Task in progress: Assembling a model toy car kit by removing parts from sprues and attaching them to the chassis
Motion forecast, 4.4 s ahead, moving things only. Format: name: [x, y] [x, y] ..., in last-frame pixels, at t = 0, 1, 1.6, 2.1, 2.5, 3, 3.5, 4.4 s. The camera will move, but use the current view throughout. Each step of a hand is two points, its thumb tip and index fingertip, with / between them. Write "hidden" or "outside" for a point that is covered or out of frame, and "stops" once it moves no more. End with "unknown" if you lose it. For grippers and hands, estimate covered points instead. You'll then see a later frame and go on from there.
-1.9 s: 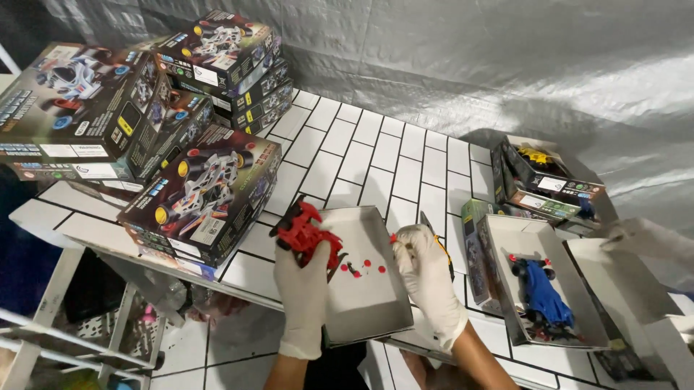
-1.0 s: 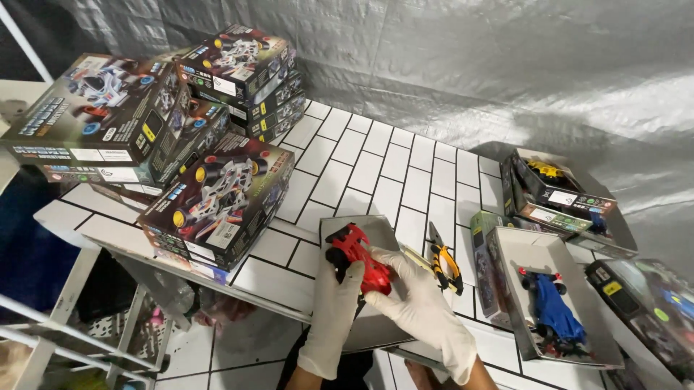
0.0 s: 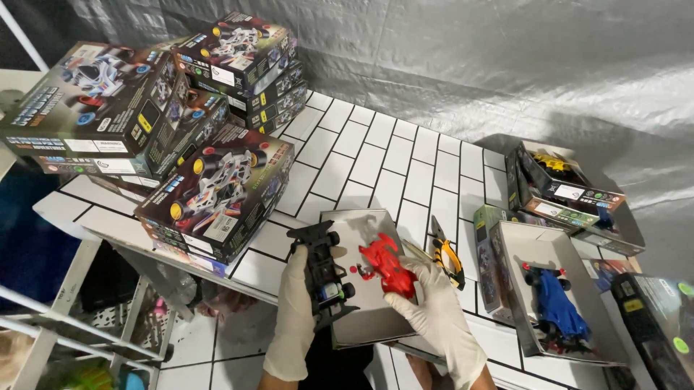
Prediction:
red toy car body shell: [388, 268] hidden hidden [397, 290] stops
black toy car chassis: [323, 273] [355, 275] [360, 277] [345, 274] [363, 262] [366, 261] [375, 256] [382, 248]
small silver motor: [331, 292] hidden hidden [350, 294] [369, 284] [379, 283] [389, 282] hidden
small black toy wheel: [348, 290] hidden hidden [371, 297] hidden hidden hidden hidden
small black toy wheel: [333, 238] [369, 255] [375, 253] [359, 242] [379, 232] [385, 235] [392, 228] hidden
small black toy wheel: hidden [334, 255] [341, 253] [341, 250] [341, 248] [341, 245] [350, 243] hidden
small black plastic clip: hidden hidden hidden [384, 266] [382, 250] stops
left hand: [298, 245]/[343, 250] [340, 250]/[347, 259] [346, 251]/[343, 249] [316, 241]/[335, 245] [343, 241]/[338, 240] [374, 283]/[379, 279] [380, 295]/[374, 266] [364, 296]/[364, 309]
right hand: [387, 296]/[397, 263] [355, 279]/[357, 279] [361, 276]/[362, 273] [387, 281]/[391, 261] [384, 286]/[387, 278] [405, 283]/[394, 283] [402, 278]/[393, 293] [409, 274]/[397, 276]

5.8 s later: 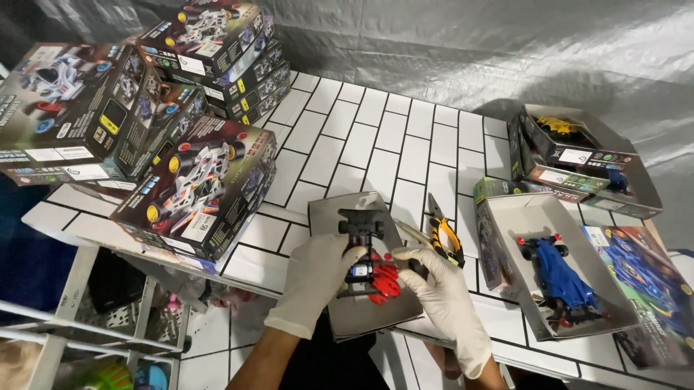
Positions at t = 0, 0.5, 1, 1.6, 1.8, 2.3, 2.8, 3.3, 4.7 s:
black toy car chassis: [360, 251] [344, 247] stops
small silver motor: [360, 271] hidden hidden hidden [341, 269] stops
small black toy wheel: [418, 268] [389, 272] [390, 272] [397, 275] [397, 275] hidden hidden hidden hidden
small black toy wheel: hidden hidden hidden [368, 291] [372, 290] [359, 278] [360, 288] [370, 293] hidden
left hand: [363, 249]/[343, 262] [378, 278]/[377, 266] [379, 284]/[379, 279] [385, 285]/[381, 278] [390, 283]/[385, 275] [359, 287]/[375, 256] [367, 293]/[353, 283] [366, 299]/[361, 298] [367, 307]/[364, 298]
right hand: [397, 274]/[397, 260] [394, 271]/[381, 261] [391, 280]/[391, 272] [396, 279]/[397, 268] [398, 280]/[400, 274] [406, 266]/[385, 252] [365, 295]/[366, 282] [368, 300]/[374, 294] [395, 285]/[383, 275]

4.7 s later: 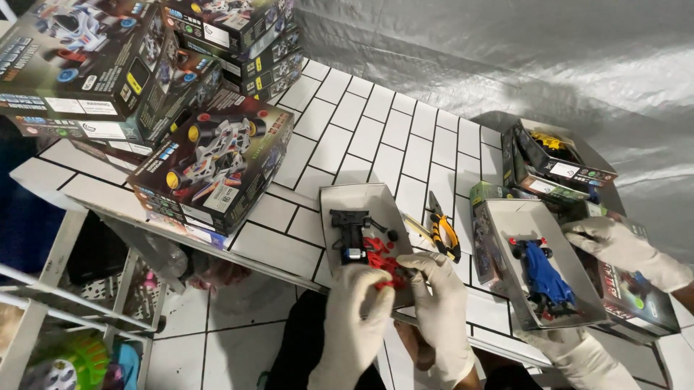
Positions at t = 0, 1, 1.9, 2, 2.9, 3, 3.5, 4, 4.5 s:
black toy car chassis: [351, 236] [368, 231] [342, 264] [346, 268] [361, 249] [358, 247] [369, 227] [379, 245] [380, 230]
small silver motor: [354, 255] [371, 243] [365, 272] [370, 274] [428, 284] [425, 286] [434, 293] [441, 299] [445, 296]
small black toy wheel: hidden hidden hidden hidden hidden hidden [401, 210] [410, 214] [420, 219]
small black toy wheel: hidden hidden hidden hidden hidden hidden [360, 222] [369, 220] [377, 219]
left hand: [388, 288]/[386, 279] [318, 260]/[337, 255] [347, 274]/[348, 290] [353, 262]/[343, 268] [362, 255]/[367, 237] [361, 253]/[361, 240] [382, 239]/[375, 251] [380, 247]/[390, 236] [391, 246]/[392, 246]
right hand: [411, 271]/[401, 261] [391, 270]/[387, 268] [356, 286]/[377, 255] [364, 286]/[382, 247] [417, 286]/[414, 276] [418, 290]/[412, 277] [416, 292]/[421, 284] [428, 293]/[425, 290] [406, 272]/[391, 249]

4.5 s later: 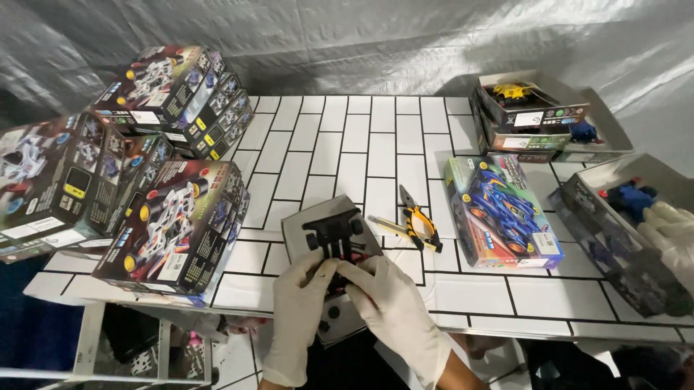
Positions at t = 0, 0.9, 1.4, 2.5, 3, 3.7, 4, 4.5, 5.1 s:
black toy car chassis: [335, 245] [343, 257] [344, 250] stops
yellow and black pliers: [418, 220] [418, 220] [418, 220] [420, 215] [366, 287] [375, 295] [382, 298] [386, 322] [426, 275]
small silver motor: [406, 296] [415, 288] [360, 289] [304, 281] [299, 281] [308, 288] [311, 289] hidden hidden
left hand: [333, 262]/[337, 261] [333, 258]/[328, 250] [356, 293]/[366, 280] [310, 286]/[307, 271] [300, 285]/[295, 270] [320, 287]/[322, 269] [321, 289]/[328, 272] [323, 283]/[337, 283] [308, 239]/[313, 237]
right hand: [354, 285]/[335, 266] [397, 295]/[399, 288] [351, 294]/[353, 282] [414, 224]/[417, 225] [354, 307]/[364, 302] [365, 316]/[375, 310] [377, 316]/[386, 313] [376, 346]/[388, 335] [417, 299]/[426, 294]

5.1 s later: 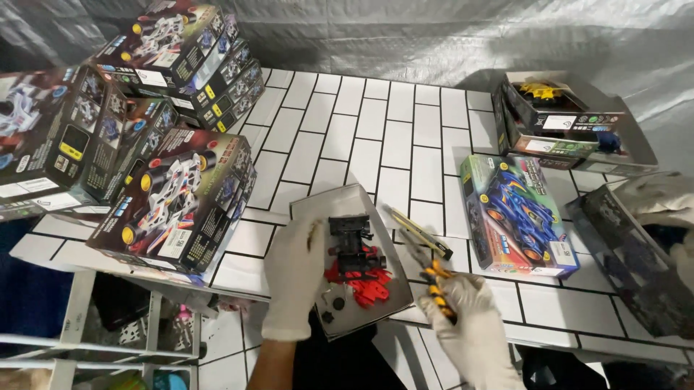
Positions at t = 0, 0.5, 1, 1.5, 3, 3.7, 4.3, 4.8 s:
black toy car chassis: [354, 247] [354, 246] [343, 230] [355, 254] [334, 260] [331, 255] stops
yellow and black pliers: [433, 275] [440, 251] [435, 245] stops
small black toy wheel: hidden hidden [357, 216] [376, 230] [359, 235] hidden hidden hidden
small black toy wheel: hidden hidden [332, 212] [334, 235] hidden hidden hidden hidden
left hand: [317, 228]/[321, 226] [355, 248]/[331, 256] [344, 246]/[332, 257] [350, 276]/[336, 278] [310, 259]/[316, 250] [264, 289]/[276, 286] [341, 300]/[334, 274] [328, 304]/[328, 298]
right hand: [424, 300]/[433, 295] [431, 281]/[441, 267] [410, 273]/[415, 266] [371, 238]/[378, 221] [369, 238]/[351, 225] [353, 300]/[346, 297] [344, 284]/[341, 270] [341, 294]/[332, 282]

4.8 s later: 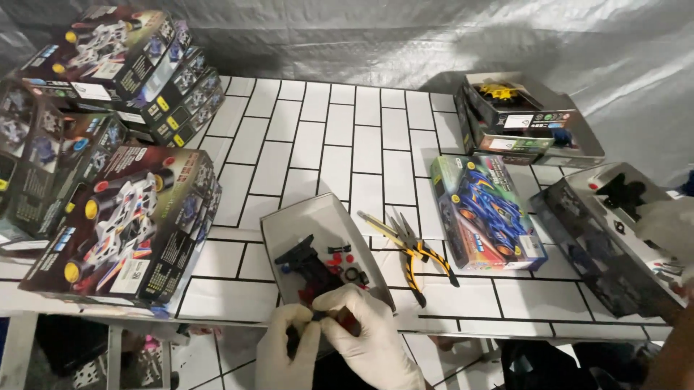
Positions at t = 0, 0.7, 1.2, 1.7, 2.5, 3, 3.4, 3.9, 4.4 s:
left hand: [314, 327]/[313, 320] [359, 313]/[359, 306] [341, 339]/[350, 303] [274, 316]/[269, 277] [333, 325]/[329, 328] [363, 324]/[357, 331] [326, 314]/[329, 307] [311, 309]/[301, 301] [316, 311]/[316, 295]
right hand: [328, 318]/[318, 306] [360, 304]/[373, 299] [375, 264]/[355, 255] [297, 338]/[283, 310] [333, 321]/[329, 316] [358, 315]/[360, 312] [362, 264]/[369, 253] [333, 286]/[340, 271] [335, 291]/[322, 285]

